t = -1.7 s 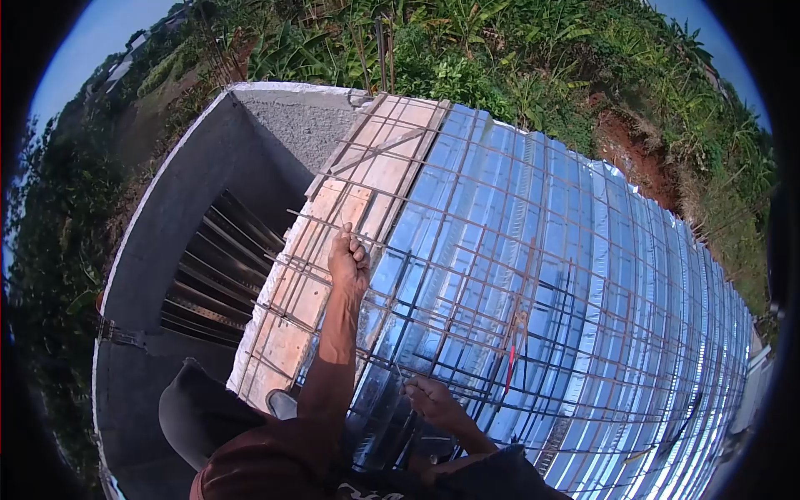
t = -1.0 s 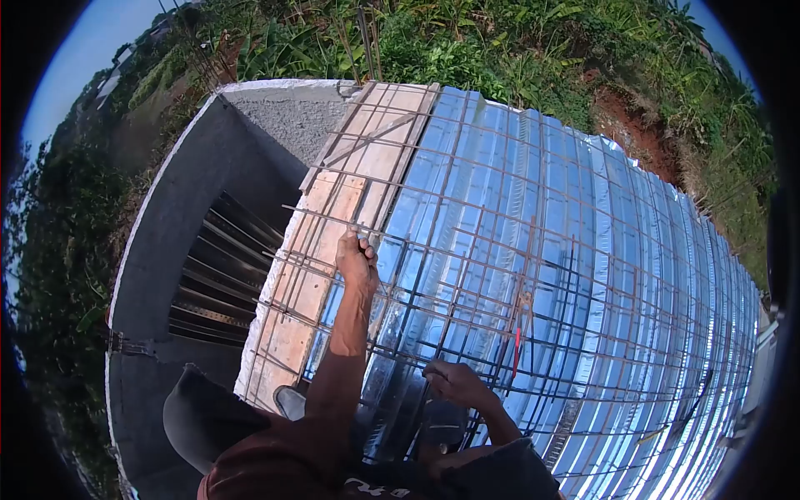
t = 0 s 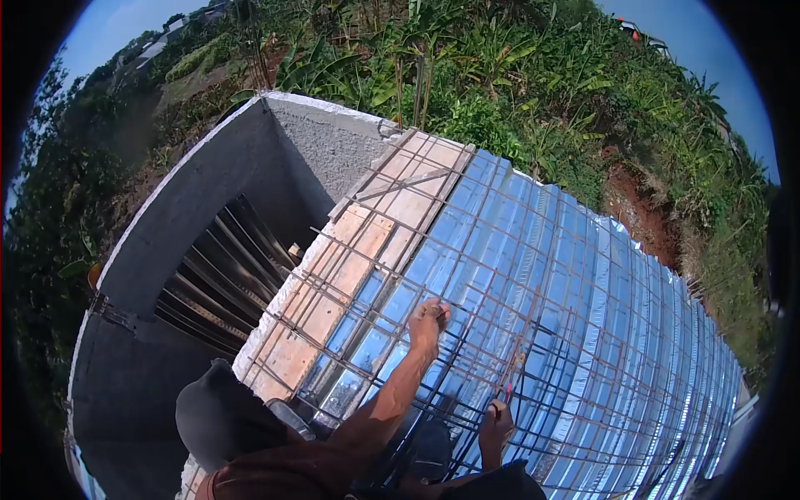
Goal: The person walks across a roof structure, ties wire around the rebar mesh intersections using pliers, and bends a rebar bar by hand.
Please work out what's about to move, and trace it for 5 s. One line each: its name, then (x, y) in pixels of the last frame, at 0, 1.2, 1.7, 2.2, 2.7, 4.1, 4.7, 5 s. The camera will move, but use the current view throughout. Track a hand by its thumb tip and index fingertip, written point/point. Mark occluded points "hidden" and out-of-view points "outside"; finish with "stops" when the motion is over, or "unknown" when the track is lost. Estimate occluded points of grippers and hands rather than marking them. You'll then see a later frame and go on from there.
left hand: (431, 305)/(436, 299) (369, 273)/(374, 271) (355, 259)/(356, 259) (370, 268)/(347, 251) (350, 283)/(331, 268) (308, 87)/(306, 122) (405, 65)/(407, 81) (424, 74)/(432, 81)
right hand: (489, 408)/(493, 404) (359, 424)/(354, 411) (414, 380)/(416, 365) (467, 374)/(482, 362) (504, 395)/(507, 387) (486, 52)/(488, 64) (435, 78)/(437, 86) (429, 98)/(430, 98)

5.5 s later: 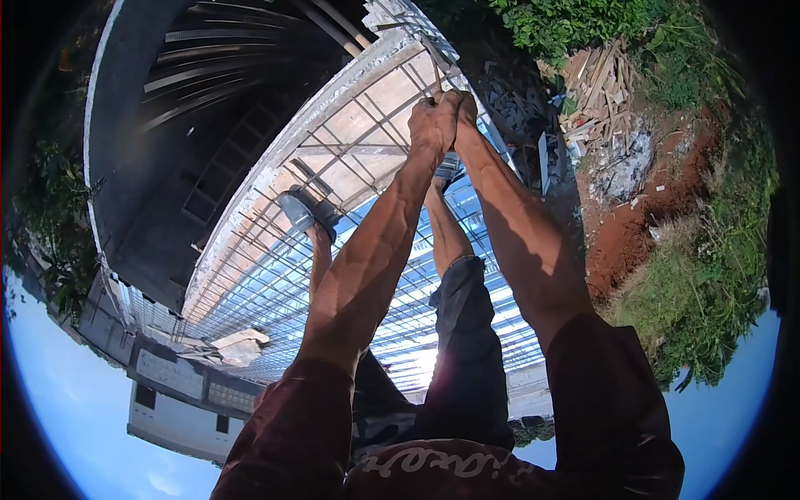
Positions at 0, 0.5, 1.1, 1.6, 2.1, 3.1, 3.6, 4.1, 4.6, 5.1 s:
rusty steel rebar bar: (438, 77) (429, 89) (421, 103) (422, 103) (423, 100) (428, 96) (423, 106) (426, 97) (426, 100) (422, 110)
left hand: (450, 94)/(440, 103) (436, 119)/(429, 118) (394, 165)/(389, 152) (393, 155)/(400, 154) (378, 150)/(378, 144) (385, 148)/(385, 146) (383, 148)/(381, 148) (385, 146)/(381, 144) (390, 149)/(389, 146) (392, 154)/(399, 151)
right hand: (435, 88)/(431, 99) (437, 109)/(429, 119) (404, 143)/(408, 143) (411, 138)/(417, 134) (409, 128)/(417, 124) (408, 117)/(405, 128) (407, 117)/(407, 124) (408, 117)/(409, 126) (411, 119)/(416, 124) (415, 115)/(410, 126)

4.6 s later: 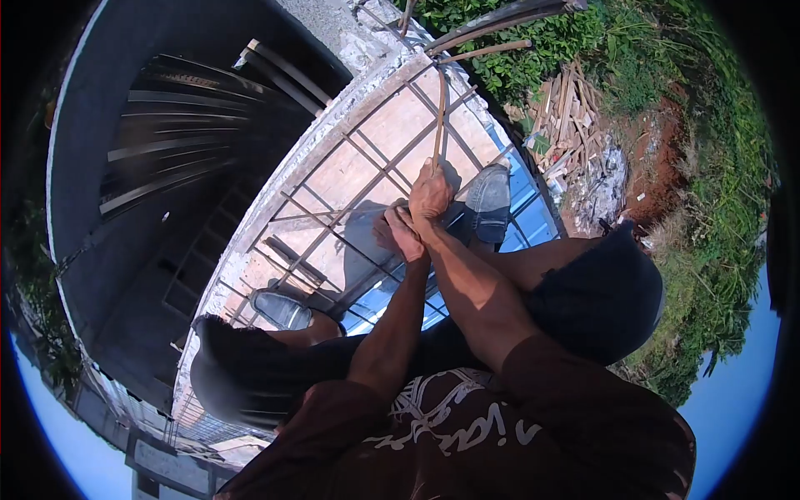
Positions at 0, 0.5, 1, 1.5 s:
rusty steel rebar bar: (439, 135) (436, 147) (437, 182) (437, 190)
left hand: (403, 207)/(399, 205) (415, 210)/(421, 204) (422, 218)/(421, 213) (445, 214)/(417, 178)
right hand: (426, 160)/(431, 168) (434, 152)/(425, 171) (430, 158)/(436, 169) (518, 363)/(520, 359)

